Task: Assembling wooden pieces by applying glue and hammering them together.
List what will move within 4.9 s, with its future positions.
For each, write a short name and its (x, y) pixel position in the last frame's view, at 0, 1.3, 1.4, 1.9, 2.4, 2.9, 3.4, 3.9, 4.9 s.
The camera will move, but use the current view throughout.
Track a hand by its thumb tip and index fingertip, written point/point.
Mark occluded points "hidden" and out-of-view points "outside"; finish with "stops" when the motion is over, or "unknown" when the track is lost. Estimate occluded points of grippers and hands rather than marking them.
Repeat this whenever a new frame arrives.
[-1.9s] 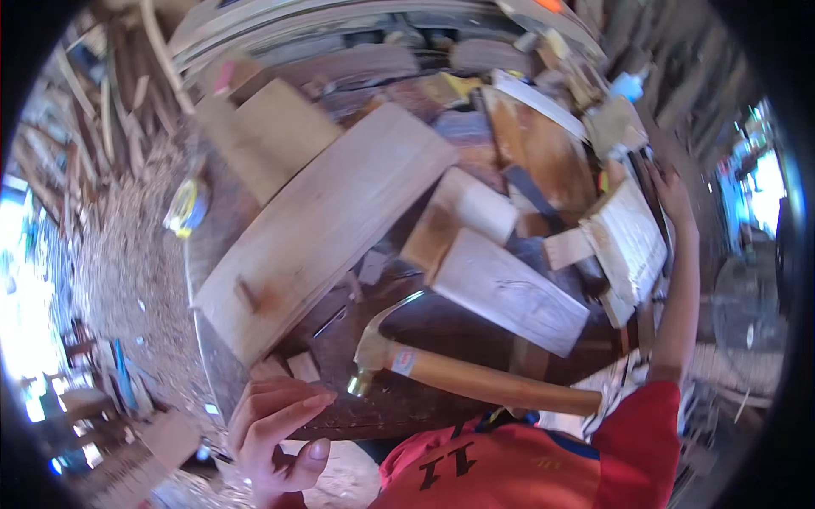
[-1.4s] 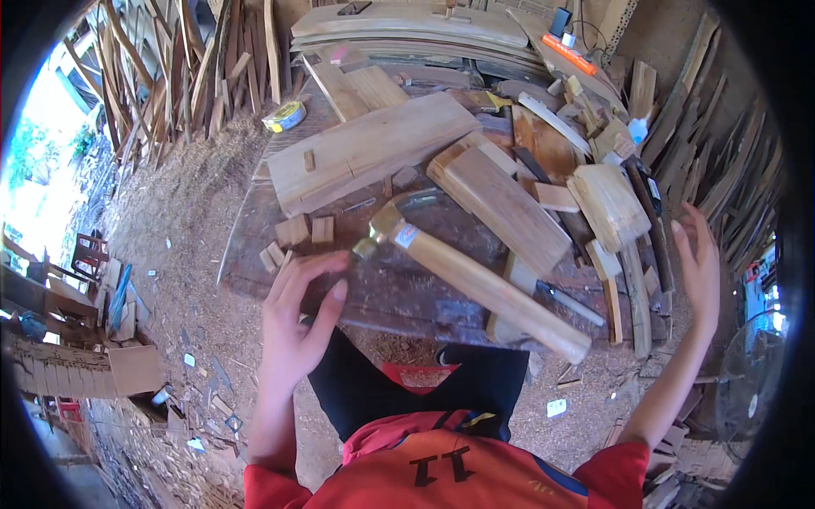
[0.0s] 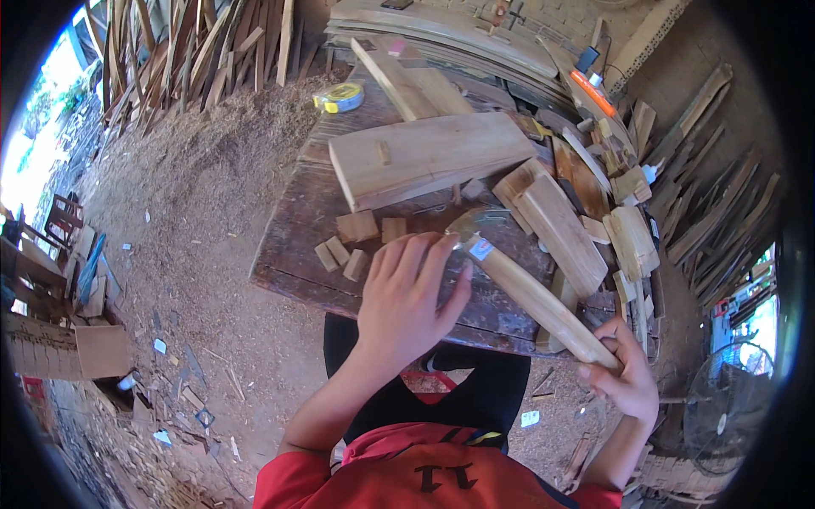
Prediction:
claw hammer with wooden handle: (525, 293) (470, 167) (464, 165) (468, 182) stops
left hand: (465, 271)/(457, 235) (465, 275)/(447, 219) (453, 271)/(434, 217) (448, 265)/(432, 226) (438, 248)/(426, 218) (416, 228)/(404, 201) (429, 232)/(416, 208) (432, 243)/(423, 221) (427, 254)/(421, 232)
right hand: (587, 369)/(597, 344) (488, 223)/(480, 209) (469, 230)/(473, 204) (525, 373)/(528, 319) (547, 423)/(548, 396) (564, 421)/(567, 404) (553, 426)/(558, 409) (582, 388)/(599, 358) (629, 263)/(665, 236)

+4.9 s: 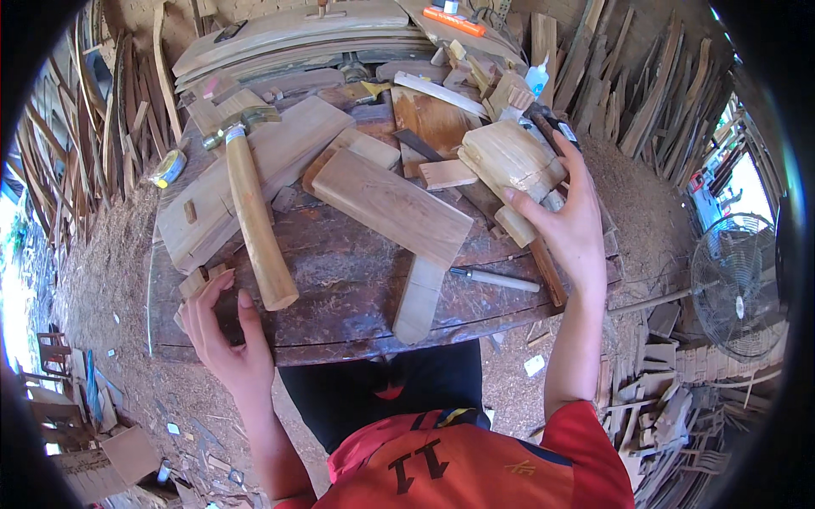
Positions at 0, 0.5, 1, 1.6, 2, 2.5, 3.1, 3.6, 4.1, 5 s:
wooden block assembly with nailed-on slats: (512, 163) (547, 152) (575, 171) (490, 243) (351, 254) (247, 261) (205, 321) (219, 334) (213, 357) (212, 389)
left hand: (245, 295)/(230, 278) (237, 300)/(214, 275) (231, 301)/(204, 272) (473, 366)/(399, 223) (412, 394)/(325, 219) (309, 362)/(224, 246) (350, 381)/(136, 308) (364, 390)/(141, 332) (343, 413)/(145, 342) (324, 444)/(153, 384)
right hand: (515, 197)/(562, 141) (533, 213)/(625, 159) (534, 254)/(658, 194) (496, 364)/(582, 197) (424, 400)/(461, 176) (346, 358)/(363, 314) (300, 406)/(300, 403) (316, 408)/(327, 408) (289, 427)/(285, 445) (290, 436)/(289, 447)

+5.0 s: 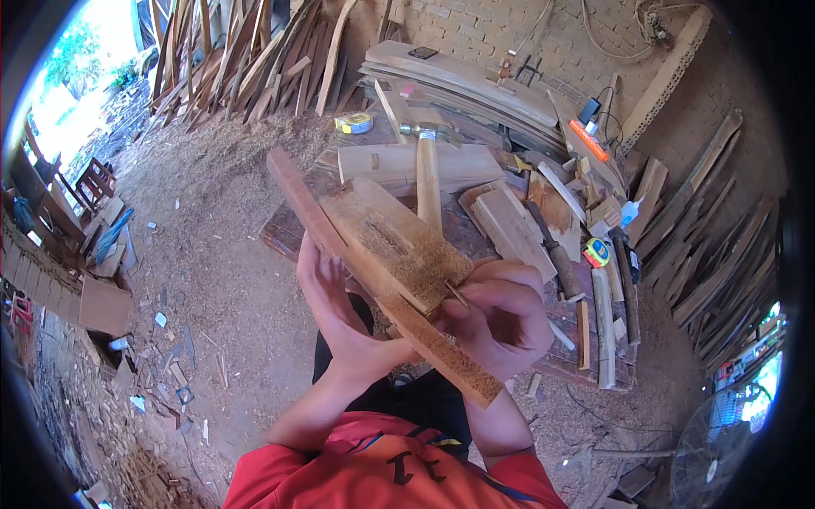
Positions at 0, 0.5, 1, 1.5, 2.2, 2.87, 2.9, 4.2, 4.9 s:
wooden block assembly with nailed-on slats: (392, 249) (396, 261) (397, 259) (386, 258) (367, 255) (331, 277) (329, 275) (256, 284) (259, 290)
left hand: (442, 328)/(317, 224) (447, 343)/(327, 241) (444, 339)/(326, 240) (437, 325)/(316, 243) (418, 337)/(312, 247) (385, 328)/(276, 264) (385, 331)/(278, 263) (319, 320)/(218, 290) (326, 338)/(222, 288)
right hand: (434, 304)/(464, 288) (435, 312)/(470, 302) (433, 306)/(469, 294) (427, 305)/(457, 291) (412, 301)/(435, 285) (381, 292)/(394, 276) (378, 294)/(393, 277) (290, 322)/(303, 299) (299, 317)/(302, 307)

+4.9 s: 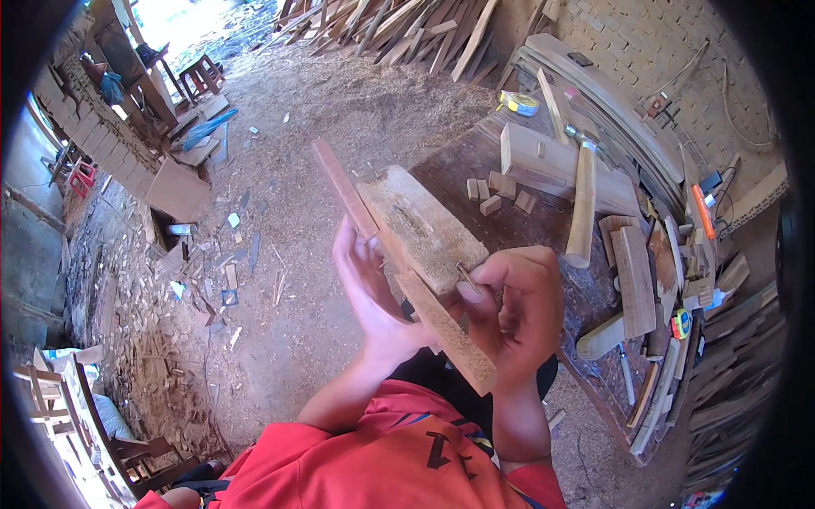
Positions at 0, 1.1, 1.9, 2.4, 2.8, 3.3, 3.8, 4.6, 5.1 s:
wooden block assembly with nailed-on slats: (418, 233) (326, 222) (368, 250) (435, 311) (431, 303) (400, 257) (412, 268) (390, 251) (383, 225)
left hand: (466, 308)/(355, 213) (365, 257)/(256, 213) (389, 291)/(303, 210) (424, 346)/(435, 267) (423, 334)/(422, 249) (413, 307)/(346, 196) (413, 318)/(353, 205) (334, 254)/(421, 195) (384, 215)/(470, 198)
right hand: (462, 280)/(478, 272) (425, 302)/(463, 240) (483, 302)/(484, 268) (474, 303)/(482, 267) (486, 284)/(509, 262) (494, 339)/(531, 259) (489, 337)/(496, 294) (492, 368)/(514, 323) (472, 360)/(494, 311)

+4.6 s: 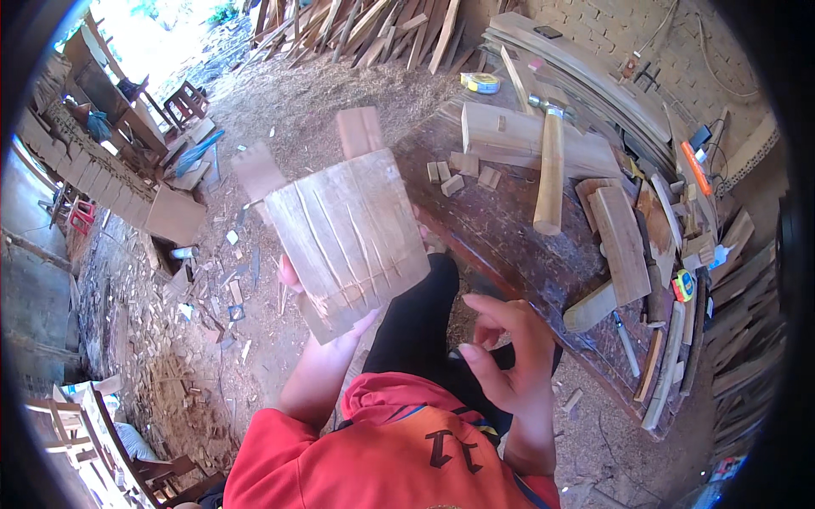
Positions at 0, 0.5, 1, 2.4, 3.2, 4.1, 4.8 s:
wooden block assembly with nailed-on slats: (346, 242) (337, 219) (341, 231) (417, 243) (333, 258) (338, 243) (388, 232)
left hand: (291, 250)/(374, 186) (335, 208)/(422, 180) (287, 261)/(387, 184) (379, 278)/(409, 233) (337, 296)/(352, 259) (335, 280)/(340, 207) (387, 283)/(380, 193)
right hand: (460, 347)/(474, 297) (440, 340)/(453, 288) (388, 331)/(416, 287) (440, 314)/(443, 280) (374, 330)/(379, 309) (437, 365)/(457, 353) (567, 366)/(581, 365)

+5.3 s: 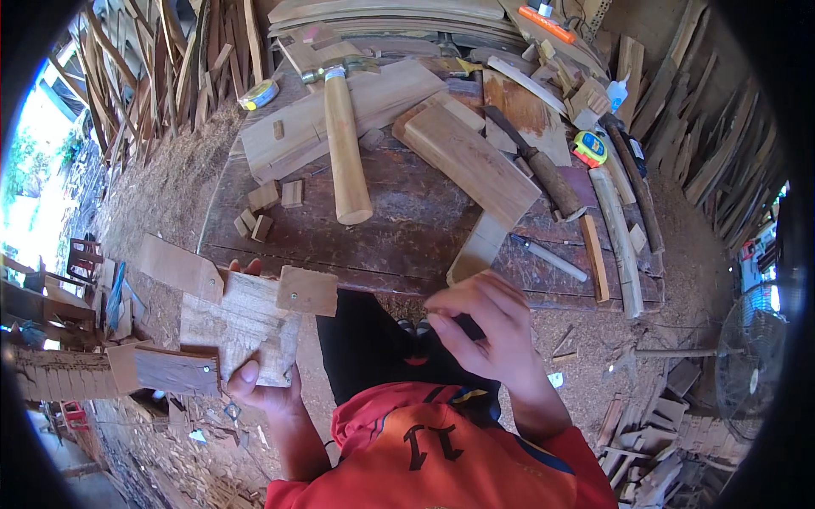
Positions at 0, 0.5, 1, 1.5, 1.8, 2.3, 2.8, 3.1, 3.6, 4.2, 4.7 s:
claw hammer with wooden handle: (343, 140) (343, 140) (335, 129) (416, 33) (466, 192) (333, 318) (323, 348) (333, 346) (336, 350) (332, 352) (326, 344)
wooden block assembly with nailed-on slats: (239, 328) (241, 339) (235, 352) (234, 349) (222, 332) (207, 313) (217, 316) (233, 312) (235, 317) (248, 312) (229, 314)
left hand: (246, 373)/(214, 310) (260, 374)/(240, 317) (257, 384)/(235, 327) (260, 383)/(241, 333) (253, 370)/(233, 322) (249, 347)/(218, 312) (267, 344)/(223, 311) (290, 344)/(261, 331) (290, 350)/(275, 352) (302, 353)/(267, 325) (277, 349)/(247, 324)
right hand: (434, 320)/(442, 306) (374, 184)/(396, 140) (356, 185)/(364, 121) (458, 81)/(442, 50) (471, 228)/(464, 196) (387, 374)/(387, 323) (389, 382)/(375, 327) (404, 377)/(376, 324) (430, 375)/(376, 325) (434, 372)/(368, 325) (407, 347)/(330, 303)

